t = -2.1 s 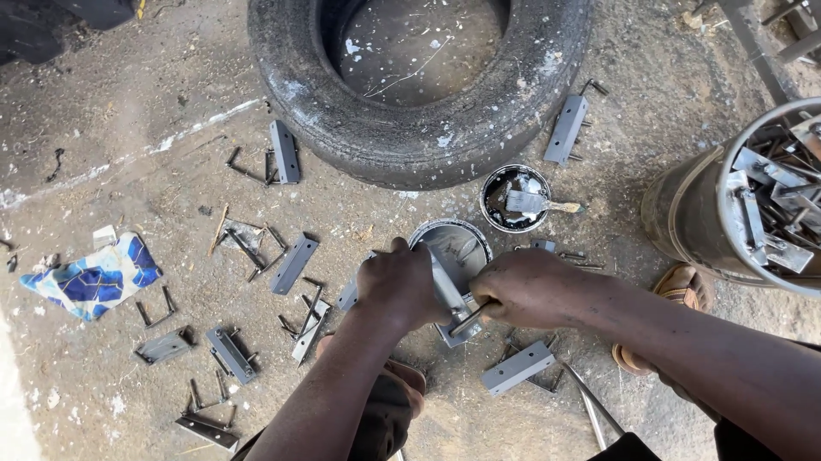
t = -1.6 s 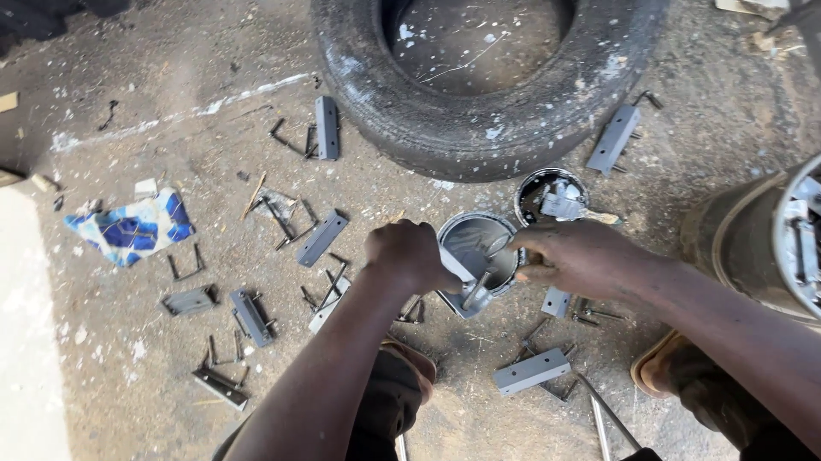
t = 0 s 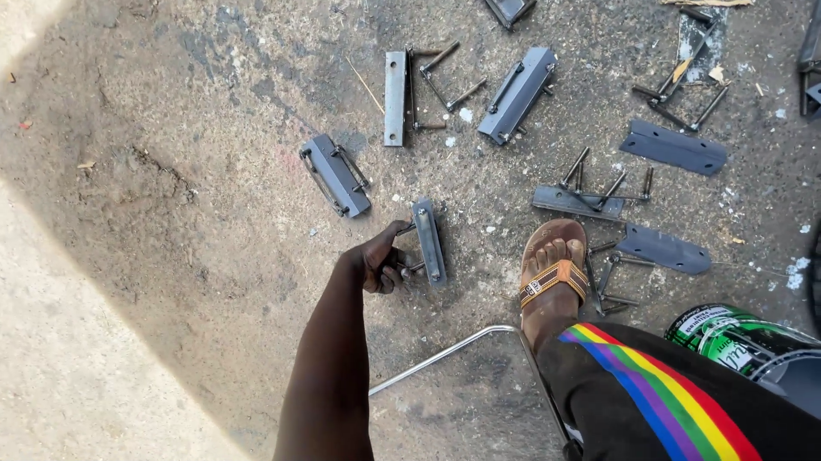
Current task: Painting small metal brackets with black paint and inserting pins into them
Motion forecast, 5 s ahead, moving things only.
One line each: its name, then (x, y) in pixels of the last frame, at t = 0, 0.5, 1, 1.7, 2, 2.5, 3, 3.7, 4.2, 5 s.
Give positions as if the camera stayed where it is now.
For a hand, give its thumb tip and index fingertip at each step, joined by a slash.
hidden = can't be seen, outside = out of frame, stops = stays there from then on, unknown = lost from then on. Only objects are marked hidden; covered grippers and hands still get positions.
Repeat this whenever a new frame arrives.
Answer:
gray metal angle bracket: (430, 241) (412, 247) (445, 255) stops
gray metal angle bracket: (665, 248) (665, 248) (665, 248) (665, 248) (665, 248) (665, 248) (665, 248) (665, 248) (670, 267) (635, 254)
left hand: (409, 220)/(411, 264) (368, 221)/(396, 266) (469, 260)/(437, 275) outside outside outside outside outside (686, 296)/(677, 270) (638, 267)/(640, 242)

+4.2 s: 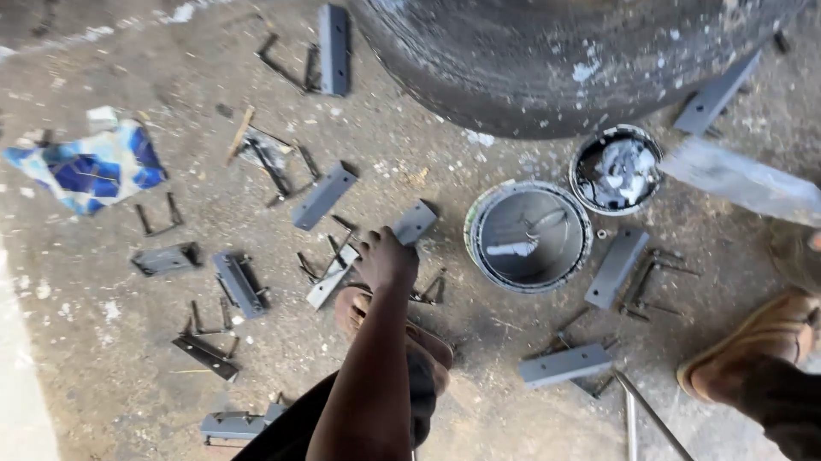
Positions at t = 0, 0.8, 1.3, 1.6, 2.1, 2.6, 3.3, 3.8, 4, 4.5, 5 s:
paintbrush: (716, 204) (698, 231) (661, 251) (665, 257) (661, 269) stops
gray metal angle bracket: (408, 228) (404, 234) (406, 228) (409, 228) (395, 218) (346, 122) (343, 180) (335, 232) (343, 229) (368, 230) (376, 225)
U-shaped double bolt pin: (430, 288) (430, 288) (430, 288) (430, 288) (430, 288) (430, 288) (430, 288) (430, 288) (384, 277) (399, 238) (391, 219)
left hand: (411, 248)/(391, 240) (391, 255)/(375, 242) (392, 245)/(382, 226) (410, 254)/(382, 222) (407, 236)/(384, 225) (331, 135)/(372, 121) (340, 240)/(315, 208) (325, 226)/(322, 234) (316, 222)/(326, 231) (347, 230)/(351, 234) (345, 228)/(350, 230)

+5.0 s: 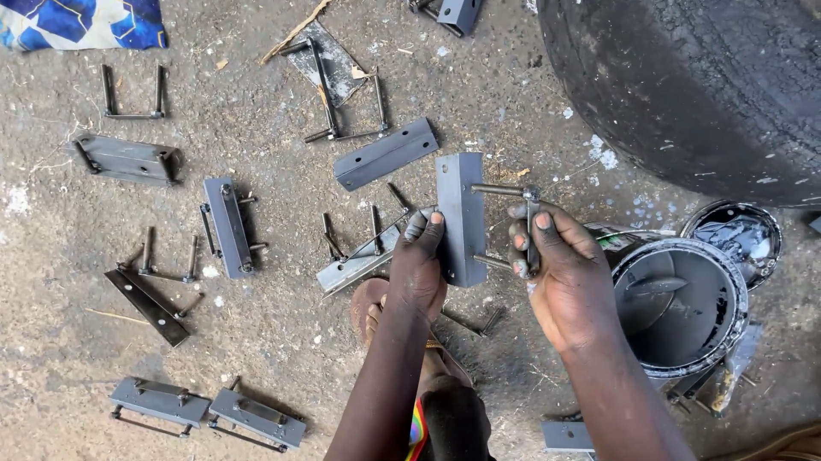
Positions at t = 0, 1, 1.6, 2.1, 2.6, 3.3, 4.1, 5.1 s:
gray metal angle bracket: (460, 219) (470, 222) (472, 222) (467, 222) (394, 222) (436, 247) (444, 242) (430, 243)
U-shaped double bolt pin: (530, 230) (549, 226) (520, 214) (481, 238) (405, 236) (458, 239) (416, 218) (404, 224)
U-shaped double bolt pin: (472, 323) (472, 323) (472, 323) (472, 323) (448, 315) (515, 272) (476, 249) (468, 260)
left hand: (435, 213)/(440, 218) (442, 211)/(451, 219) (445, 215)/(453, 222) (449, 193)/(464, 199) (403, 223)/(410, 221) (423, 236)/(427, 258) (425, 239)/(437, 240) (412, 250)/(419, 253)
right hand: (539, 220)/(517, 208) (518, 233)/(519, 186) (502, 208)/(493, 190) (494, 211)/(485, 204) (458, 311)/(459, 307) (517, 294)/(494, 289) (480, 262)/(461, 262) (473, 272)/(456, 287)

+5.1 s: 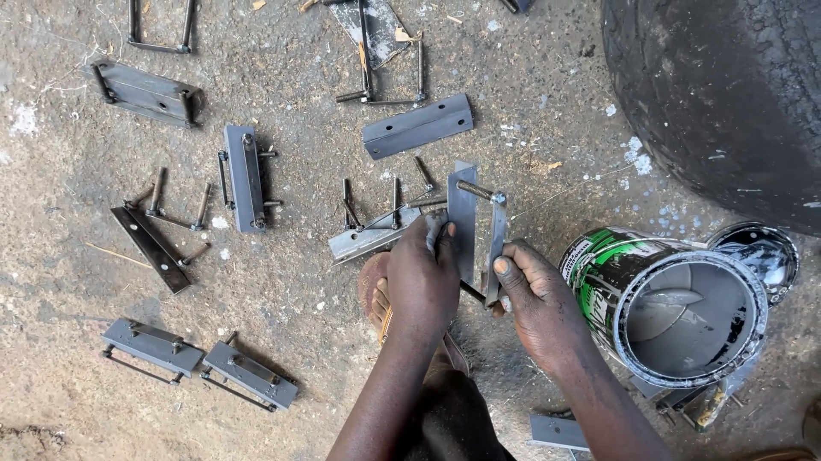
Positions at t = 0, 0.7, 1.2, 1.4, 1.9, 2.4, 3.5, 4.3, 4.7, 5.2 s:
gray metal angle bracket: (462, 224) (491, 229) (490, 212) (480, 229) (467, 231) (480, 229) (461, 232) (477, 226) (484, 223) (487, 224)
U-shaped double bolt pin: (431, 202) (454, 207) (453, 202) (434, 210) hidden hidden (478, 237) (442, 210) (446, 209) (449, 211)
U-shaped double bolt pin: (495, 247) (521, 223) (493, 213) (492, 224) (477, 221) (498, 232) (498, 242) (511, 228) (519, 223) (530, 214)
left hand: (443, 229)/(448, 233) (475, 228)/(479, 235) (479, 223)/(483, 234) (458, 223)/(464, 227) (438, 220)/(441, 246) (468, 226)/(465, 231) (456, 224)/(452, 229) (473, 230)/(470, 233) (473, 228)/(472, 237) (477, 227)/(478, 235)
right hand: (503, 259)/(482, 273) (486, 225)/(513, 165) (506, 212)/(510, 166) (515, 208)/(519, 186) (493, 303)/(489, 283) (506, 253)/(497, 239) (502, 264)/(486, 266) (490, 233)/(508, 184) (511, 213)/(509, 189) (524, 207)/(514, 178)

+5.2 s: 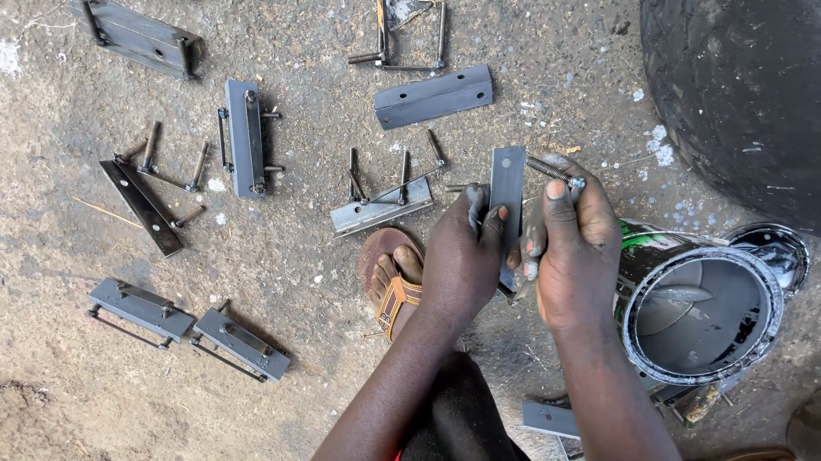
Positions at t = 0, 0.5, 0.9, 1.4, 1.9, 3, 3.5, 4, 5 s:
gray metal angle bracket: (507, 205) (515, 210) (519, 212) (526, 191) (502, 216) (513, 206) (513, 200) (509, 192) (490, 201)
U-shaped double bolt pin: (467, 188) (477, 188) (482, 188) (489, 187) (462, 196) (473, 188) (473, 185) (470, 187) (447, 182)
U-shaped double bolt pin: (562, 195) (558, 207) (573, 208) (559, 192) (559, 243) (559, 201) (559, 204) (556, 203) (518, 203)
left hand: (496, 208)/(495, 216) (506, 208)/(505, 221) (507, 212)/(503, 229) (510, 222)/(510, 225) (491, 220)/(485, 221) (503, 215)/(497, 227) (501, 214)/(498, 223) (505, 216)/(495, 230) (482, 202)/(484, 208)
right hand: (553, 188)/(543, 156) (539, 199)/(530, 164) (542, 183)/(545, 168) (549, 181)/(555, 174) (556, 187)/(563, 178) (550, 179)/(551, 177) (540, 182)/(542, 184) (534, 187)/(533, 170) (517, 195)/(496, 211)

